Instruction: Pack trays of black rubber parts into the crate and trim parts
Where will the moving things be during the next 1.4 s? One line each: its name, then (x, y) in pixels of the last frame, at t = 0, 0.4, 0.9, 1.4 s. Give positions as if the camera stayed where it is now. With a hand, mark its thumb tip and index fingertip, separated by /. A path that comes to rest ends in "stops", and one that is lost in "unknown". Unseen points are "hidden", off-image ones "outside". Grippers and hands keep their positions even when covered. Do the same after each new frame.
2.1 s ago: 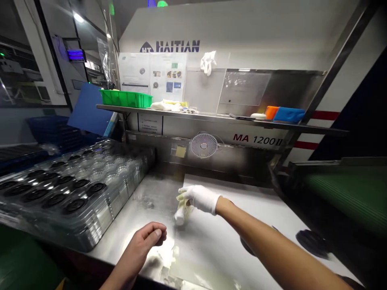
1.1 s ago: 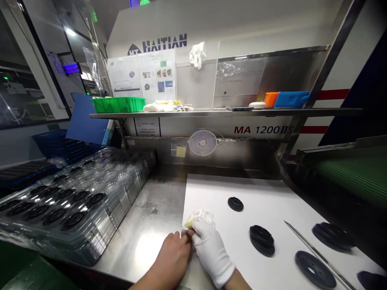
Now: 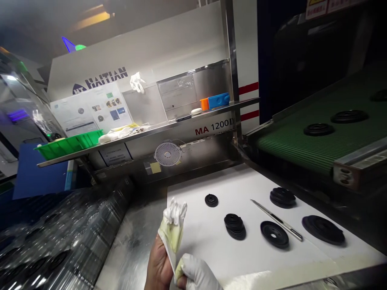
left hand: (169, 217)/(179, 209) (181, 228)/(182, 215) (189, 236)/(193, 236) (164, 223)/(169, 210)
right hand: (180, 273)/(186, 280) (188, 264)/(188, 266) (192, 238)/(192, 242) (173, 246)/(178, 237)

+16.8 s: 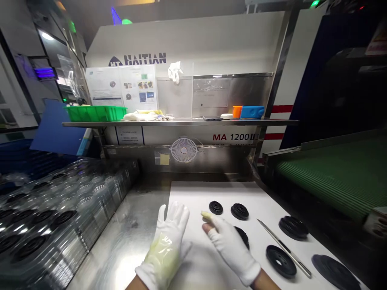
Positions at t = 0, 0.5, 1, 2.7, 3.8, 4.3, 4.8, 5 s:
wide black rubber disc: (334, 271) (334, 271) (334, 271) (334, 271) (334, 271) (334, 271) (324, 265) (326, 264)
right hand: (201, 227)/(197, 215) (176, 249)/(173, 218) (189, 234)/(188, 212) unknown

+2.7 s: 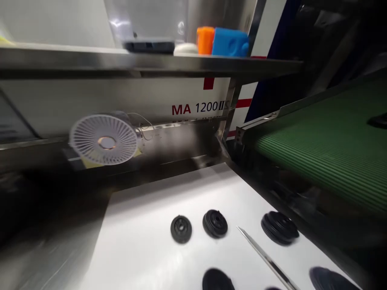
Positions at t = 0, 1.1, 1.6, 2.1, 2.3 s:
wide black rubber disc: (333, 281) (333, 281) (333, 281) (320, 280) (321, 275)

